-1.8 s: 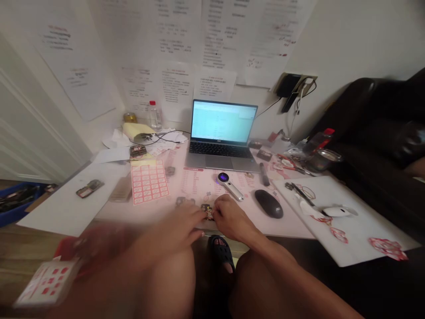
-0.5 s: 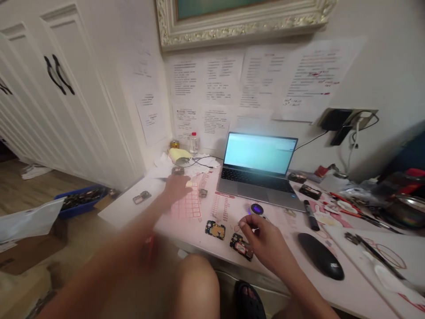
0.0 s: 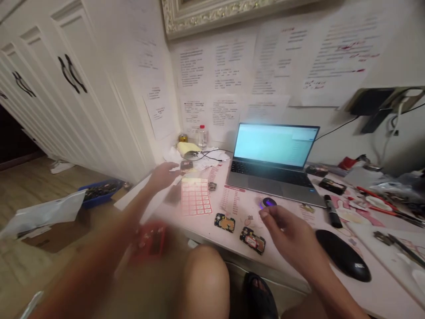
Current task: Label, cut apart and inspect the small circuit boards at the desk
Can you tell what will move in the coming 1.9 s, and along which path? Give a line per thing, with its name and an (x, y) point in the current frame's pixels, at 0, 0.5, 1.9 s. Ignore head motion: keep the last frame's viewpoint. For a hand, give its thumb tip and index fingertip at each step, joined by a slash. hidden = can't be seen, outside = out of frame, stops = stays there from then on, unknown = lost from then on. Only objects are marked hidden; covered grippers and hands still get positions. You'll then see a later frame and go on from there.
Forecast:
small pale green pad: (175, 167) (176, 179) (177, 178)
left hand: (178, 170)/(179, 166) (182, 180)/(180, 174) (174, 178)/(177, 175)
right hand: (260, 211)/(262, 218) (283, 203)/(279, 209) (274, 204)/(277, 210)

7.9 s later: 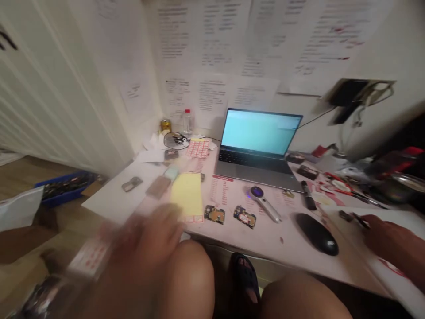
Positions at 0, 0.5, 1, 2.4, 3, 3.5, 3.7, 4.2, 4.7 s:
black pen: hidden hidden (261, 227) (227, 222) (206, 222) stops

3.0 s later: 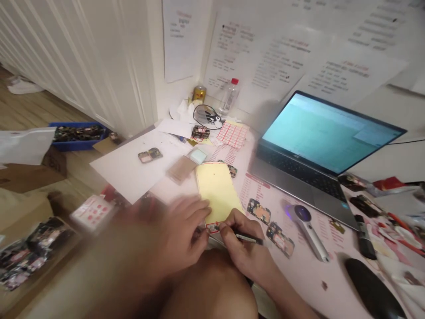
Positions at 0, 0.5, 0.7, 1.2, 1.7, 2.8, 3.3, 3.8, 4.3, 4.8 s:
black pen: (242, 236) (240, 238) (240, 239) (241, 238) (241, 238) (252, 237) (259, 236) (252, 236) (276, 236) (263, 236)
right hand: (223, 224)/(231, 238) (220, 223)/(228, 238) (219, 225)/(228, 239) (221, 224)/(229, 239) (221, 224)/(229, 239) (234, 222)/(240, 237) (238, 220)/(242, 236) (236, 223)/(240, 237) (256, 217)/(261, 235) (244, 220)/(249, 233)

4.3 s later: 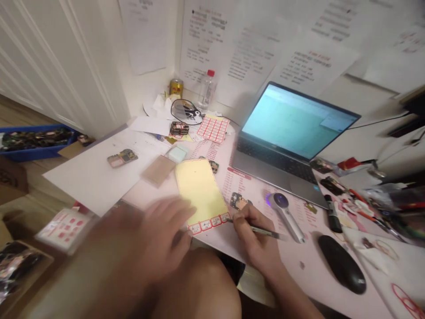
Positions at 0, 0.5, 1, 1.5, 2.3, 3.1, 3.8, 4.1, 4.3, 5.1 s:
black pen: (256, 229) (245, 231) (245, 230) (246, 231) (258, 226) (255, 225) stops
right hand: (236, 213)/(242, 230) (225, 218)/(231, 230) (226, 218)/(231, 231) (226, 219)/(229, 231) (237, 214)/(243, 227) stops

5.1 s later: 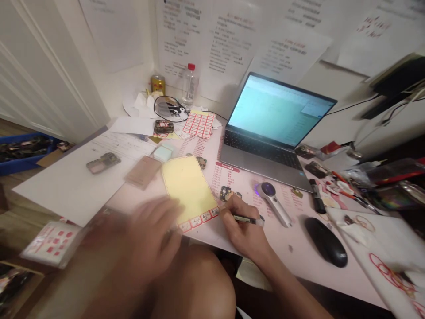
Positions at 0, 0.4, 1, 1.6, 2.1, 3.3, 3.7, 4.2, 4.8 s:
yellow backing sheet with one row of labels: (188, 190) (189, 190) (188, 189) (188, 199) (190, 193) (190, 219) (187, 212) (196, 220) (202, 219)
black pen: (241, 218) (242, 218) (242, 217) (275, 224) (284, 226) (281, 228) stops
small red-bordered sticker: hidden hidden hidden hidden hidden (199, 232) (191, 229) (199, 231) (212, 220)
left hand: (176, 228)/(187, 209) (176, 227)/(186, 210) (176, 227)/(186, 210) (174, 242)/(180, 216) (170, 230)/(177, 211) (192, 238)/(183, 203) (196, 231)/(184, 206) (204, 228)/(190, 204) (209, 221)/(199, 201)
right hand: (224, 209)/(230, 221) (223, 208)/(230, 220) (224, 209)/(231, 222) (296, 230)/(267, 209) (279, 219)/(269, 208) (208, 229)/(204, 225) (207, 230)/(198, 222) (219, 223)/(209, 228) (230, 229)/(213, 223)

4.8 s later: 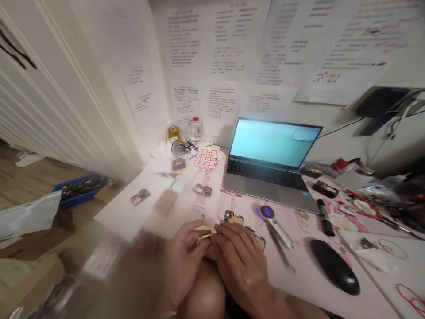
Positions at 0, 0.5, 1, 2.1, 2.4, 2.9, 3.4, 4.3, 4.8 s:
yellow backing sheet with one row of labels: (203, 234) (197, 219) hidden (170, 186) stops
small dark circuit board with label: (256, 238) (256, 238) (256, 238) (256, 238) (256, 238) (256, 238) (256, 238) (256, 237) (233, 227)
small red-bordered sticker: (209, 235) (220, 223) (243, 218) (233, 219) (233, 219) (232, 218) (232, 217) (228, 227) (229, 227)
left hand: (209, 237)/(204, 223) (196, 226)/(210, 226) unknown
right hand: (220, 241)/(209, 237) (236, 240)/(230, 250) (245, 218)/(251, 226) (230, 217)/(239, 220) (230, 218)/(239, 221) (247, 214)/(243, 216) (247, 229)/(238, 225) (270, 250)/(264, 244) (241, 236)/(233, 224)

